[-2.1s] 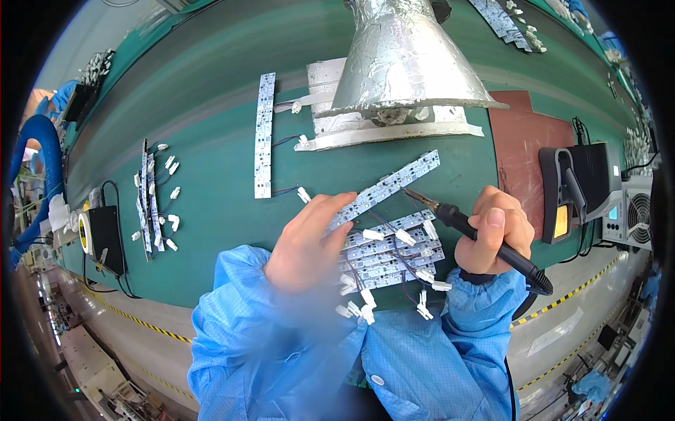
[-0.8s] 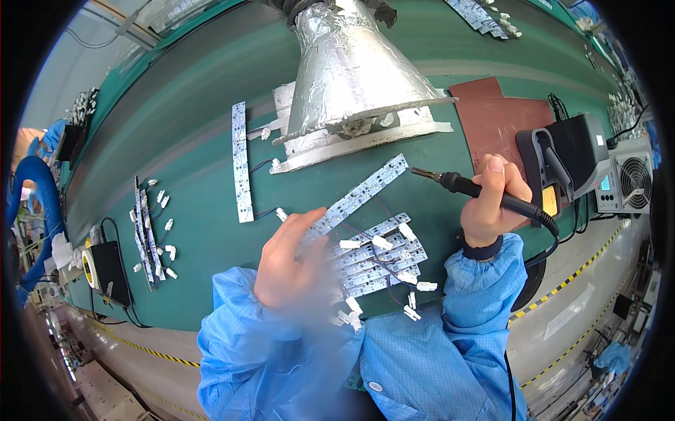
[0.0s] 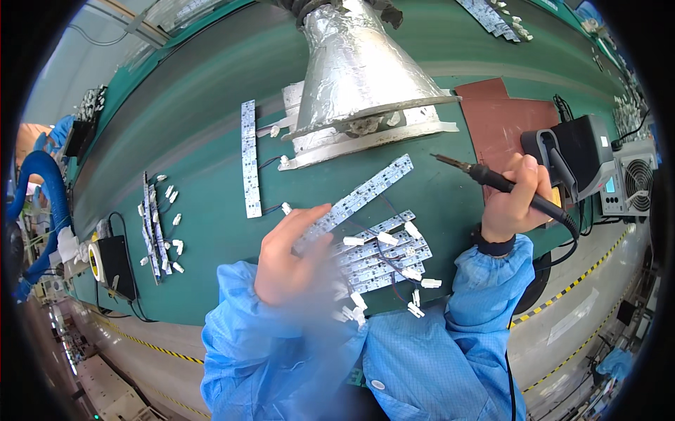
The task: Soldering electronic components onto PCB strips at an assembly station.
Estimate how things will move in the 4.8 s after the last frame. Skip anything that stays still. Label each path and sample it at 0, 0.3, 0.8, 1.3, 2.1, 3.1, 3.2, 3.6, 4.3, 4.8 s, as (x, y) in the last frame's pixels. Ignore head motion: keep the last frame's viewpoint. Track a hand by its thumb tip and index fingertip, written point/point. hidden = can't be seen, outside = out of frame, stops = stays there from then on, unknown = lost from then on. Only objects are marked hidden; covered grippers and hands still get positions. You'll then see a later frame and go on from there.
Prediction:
black soldering iron: (504, 185) (502, 179) (501, 179) (498, 175) (504, 178) (418, 255) (418, 255) (416, 254) (468, 215) (460, 215)
long white PCB strip with wired connectors: (355, 201) (349, 209) (305, 235) (232, 158) stops
long white PCB strip with wired connectors: (369, 233) (369, 233) (369, 233) (369, 233) (363, 235) (367, 191) stops
left hand: (324, 237)/(324, 207) (323, 241)/(324, 209) (266, 273)/(265, 250) (241, 191)/(225, 177) (324, 264)/(323, 251) (342, 221)/(344, 196) stops
right hand: (527, 156)/(513, 184) (521, 150)/(506, 176) (527, 150)/(511, 176) (520, 147)/(506, 173) (531, 149)/(515, 177) (422, 239)/(428, 248) (421, 239)/(425, 246) (418, 240)/(423, 247) (491, 191)/(479, 208) (473, 188)/(471, 211)

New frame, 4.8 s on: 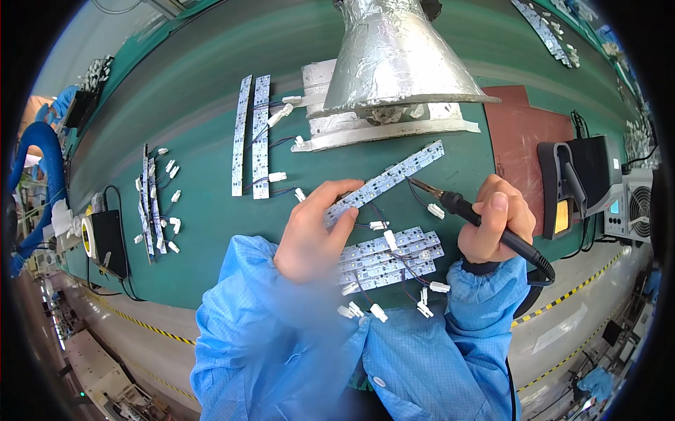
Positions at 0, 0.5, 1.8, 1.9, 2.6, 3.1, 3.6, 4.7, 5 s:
black soldering iron: (480, 219) (480, 220) (512, 195) (512, 194) (520, 193) (526, 186) (524, 185) stops
long white PCB strip with wired connectors: (386, 180) (385, 180) (387, 179) (387, 179) (386, 178) (345, 195) (230, 139) (234, 151) (240, 148)
left hand: (350, 211)/(356, 185) (350, 212)/(356, 186) (349, 212)/(353, 187) (349, 211)/(353, 188) (347, 214)/(351, 188) (307, 243)/(307, 210) (227, 177)/(218, 162) (235, 185)/(229, 160) (247, 178)/(239, 158)
right hand: (498, 193)/(490, 216) (498, 197)/(491, 216) (526, 165)/(509, 185) (529, 165)/(510, 185) (540, 168)/(521, 189) (549, 165)/(533, 185) (545, 163)/(528, 184) (541, 157)/(526, 182) (542, 158)/(526, 182)

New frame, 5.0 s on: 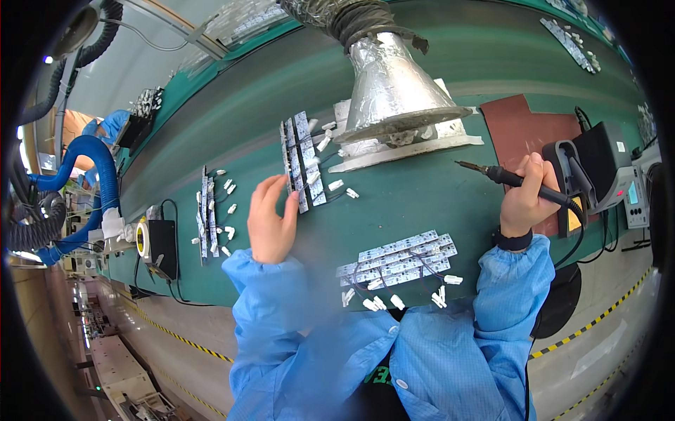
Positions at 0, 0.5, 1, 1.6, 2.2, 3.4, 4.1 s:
black soldering iron: (519, 181) (517, 180) (523, 188) (454, 235) (447, 234) (493, 208) (450, 231)
short white PCB strip with wired connectors: (399, 245) (401, 244) (391, 192) (399, 196) stops
left hand: (291, 194)/(285, 178) (377, 255)/(375, 236) (380, 215)/(384, 195) (385, 213)/(388, 191) stops
right hand: (535, 153)/(524, 178) (534, 152)/(523, 178) (543, 163)/(529, 187) (458, 216)/(465, 230) (445, 214)/(457, 228) (509, 182)/(500, 204) (456, 211)/(463, 225)

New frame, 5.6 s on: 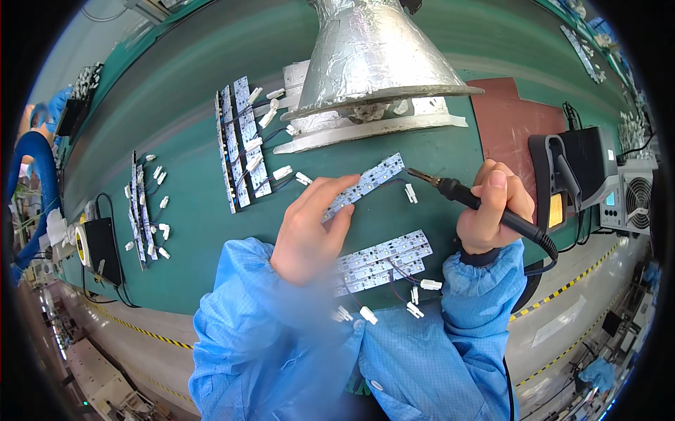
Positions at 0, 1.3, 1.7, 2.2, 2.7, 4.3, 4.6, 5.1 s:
black soldering iron: (481, 205) (508, 185) (503, 185) (500, 181) (517, 185) (420, 252) (468, 224) (467, 217)
short white PCB strip with wired connectors: (365, 184) (333, 216) (205, 139) (212, 134) stops
long white PCB strip with wired connectors: (373, 253) (373, 253) (373, 253) (373, 253) (366, 235) (369, 179) stops
left hand: (349, 208)/(355, 177) (312, 245)/(306, 210) (203, 152)/(193, 141) (245, 219)/(244, 204) (324, 267)/(328, 241) (341, 212)/(345, 183) stops
right hand: (497, 170)/(485, 197) (541, 163)/(523, 191) (527, 157)/(511, 186) (528, 153)/(512, 182) (549, 164)/(529, 190) (427, 235)/(433, 246) (494, 206)/(479, 222) (486, 190)/(473, 208)

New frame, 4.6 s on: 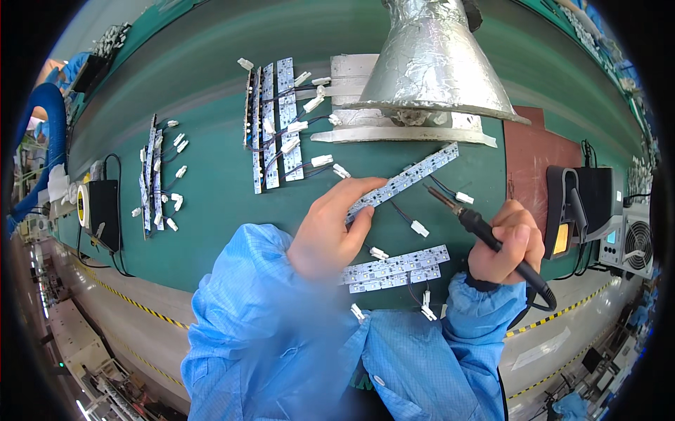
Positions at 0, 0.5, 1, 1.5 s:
right hand: (517, 224)/(499, 237) (512, 209)/(495, 224) (509, 205)/(493, 222) (523, 203)/(505, 223)

